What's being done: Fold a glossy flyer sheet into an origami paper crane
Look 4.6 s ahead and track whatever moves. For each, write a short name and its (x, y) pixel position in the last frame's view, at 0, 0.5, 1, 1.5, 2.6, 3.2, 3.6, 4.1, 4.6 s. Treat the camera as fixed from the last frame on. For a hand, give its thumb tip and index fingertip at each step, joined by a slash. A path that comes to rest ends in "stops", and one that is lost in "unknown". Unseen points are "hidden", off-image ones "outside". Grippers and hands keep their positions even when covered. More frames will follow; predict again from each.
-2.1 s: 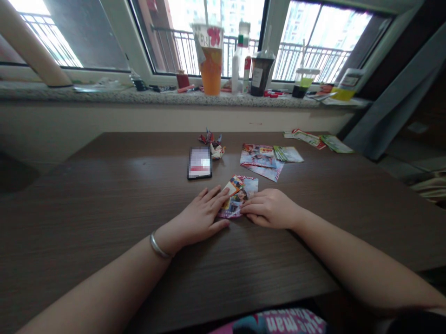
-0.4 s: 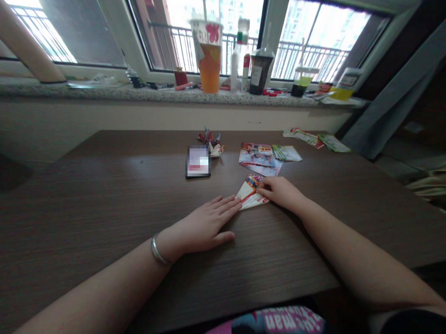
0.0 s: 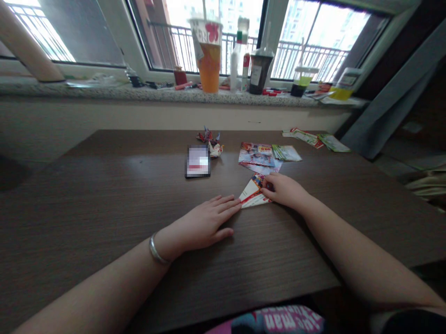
folded glossy flyer sheet: (256, 192) (249, 191) (249, 192) (248, 192) (249, 193) (247, 193) (243, 193) (237, 191) (234, 191)
left hand: (233, 232)/(244, 207) (232, 235)/(244, 207) (233, 226)/(242, 210) (235, 222)/(242, 212) (223, 218)/(235, 215) (227, 215)/(241, 210) (230, 220)/(237, 214) (232, 218)/(235, 217) (234, 217)/(237, 212)
right hand: (262, 190)/(265, 190) (244, 202)/(247, 201) (246, 201)/(249, 200) (245, 201)/(249, 200) (247, 201)/(249, 200) (244, 203)/(246, 201) (243, 202)/(243, 196) (242, 206)/(239, 205) (242, 206)/(240, 207)

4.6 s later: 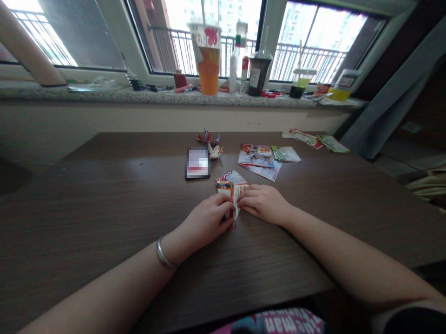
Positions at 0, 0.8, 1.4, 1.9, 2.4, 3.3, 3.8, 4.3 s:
left hand: (233, 219)/(236, 214) (232, 222)/(239, 205) (233, 223)/(238, 206) (233, 223)/(238, 207) (233, 224)/(239, 208) (234, 227)/(239, 209) (231, 219)/(237, 205) (230, 220)/(234, 199)
right hand: (241, 208)/(239, 209) (242, 214)/(238, 213) (242, 214)/(241, 216) (244, 202)/(243, 202) (248, 194)/(248, 195) (244, 196)/(251, 189) (242, 199)/(238, 186) (248, 190)/(242, 188)

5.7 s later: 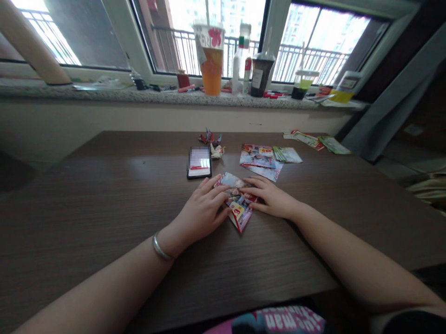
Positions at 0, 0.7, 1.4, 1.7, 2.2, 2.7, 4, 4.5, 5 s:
folded glossy flyer sheet: (236, 199) (235, 197) (235, 196) (233, 189) (234, 190) stops
left hand: (231, 209)/(232, 201) (216, 205)/(221, 196) (210, 203)/(215, 198) (209, 206)/(212, 200) (215, 197)/(209, 199) (215, 195)/(212, 192) (217, 197)/(223, 198) (223, 209)/(230, 209) (226, 214)/(229, 213)
right hand: (249, 206)/(239, 191) (256, 209)/(245, 193) (259, 197)/(251, 197) (262, 197)/(257, 199) (257, 196)/(254, 196) (252, 198)/(252, 192) (254, 199)/(253, 200) (252, 207)/(249, 207) (249, 210)/(245, 209)

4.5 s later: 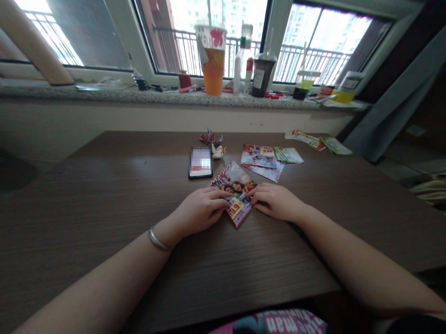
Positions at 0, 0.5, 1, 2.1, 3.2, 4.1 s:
left hand: (225, 208)/(232, 209) (228, 214)/(231, 212) (225, 214)/(237, 213) (228, 204)/(224, 209) (221, 200)/(217, 204) (220, 200)/(217, 202)
right hand: (254, 206)/(251, 207) (251, 210)/(246, 209) (250, 209)/(247, 210) (250, 208)/(244, 207) (250, 207)/(245, 206) (249, 207)/(239, 206)

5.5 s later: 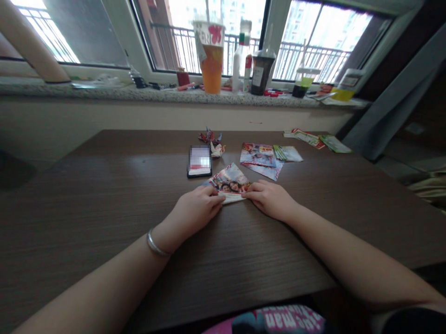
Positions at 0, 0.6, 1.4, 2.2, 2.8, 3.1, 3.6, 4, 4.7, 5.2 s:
left hand: (222, 204)/(226, 201) (224, 208)/(228, 198) (232, 217)/(236, 201) (232, 219)/(238, 200) (232, 219)/(237, 202) (232, 219)/(237, 202) (231, 219)/(237, 203) (231, 219)/(237, 203) (232, 219)/(237, 203) (234, 217)/(242, 200)
right hand: (249, 199)/(241, 196) (247, 199)/(241, 197) (246, 203)/(242, 200) (245, 204)/(238, 201) (254, 198)/(248, 199) (260, 196)/(256, 199) (267, 193)/(262, 198) (268, 194)/(263, 199) (251, 203)/(240, 204) (248, 202)/(240, 202)

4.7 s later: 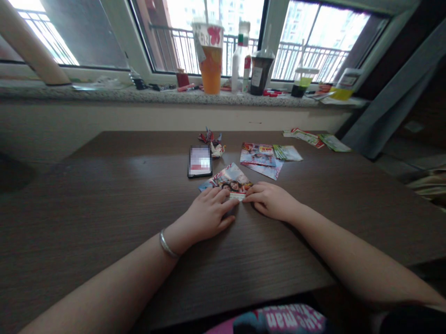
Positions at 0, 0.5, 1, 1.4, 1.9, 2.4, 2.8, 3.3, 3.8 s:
folded glossy flyer sheet: (231, 183) (232, 182) (232, 182) (232, 182) (233, 184) (233, 184) (233, 184) (234, 184) (241, 198)
left hand: (234, 218)/(239, 202) (236, 216)/(243, 199) (229, 214)/(233, 206) (220, 209)/(229, 206) (213, 207)/(225, 210) (209, 207)/(226, 210) (210, 207)/(219, 211) (222, 209)/(231, 203) (225, 208)/(229, 205)
right hand: (252, 202)/(242, 203) (249, 201)/(241, 201) (253, 199)/(244, 203) (252, 199)/(245, 203) (254, 199)/(246, 203) (255, 199)/(248, 203) (256, 200)/(247, 204) (257, 193)/(248, 192) (261, 188)/(251, 186)

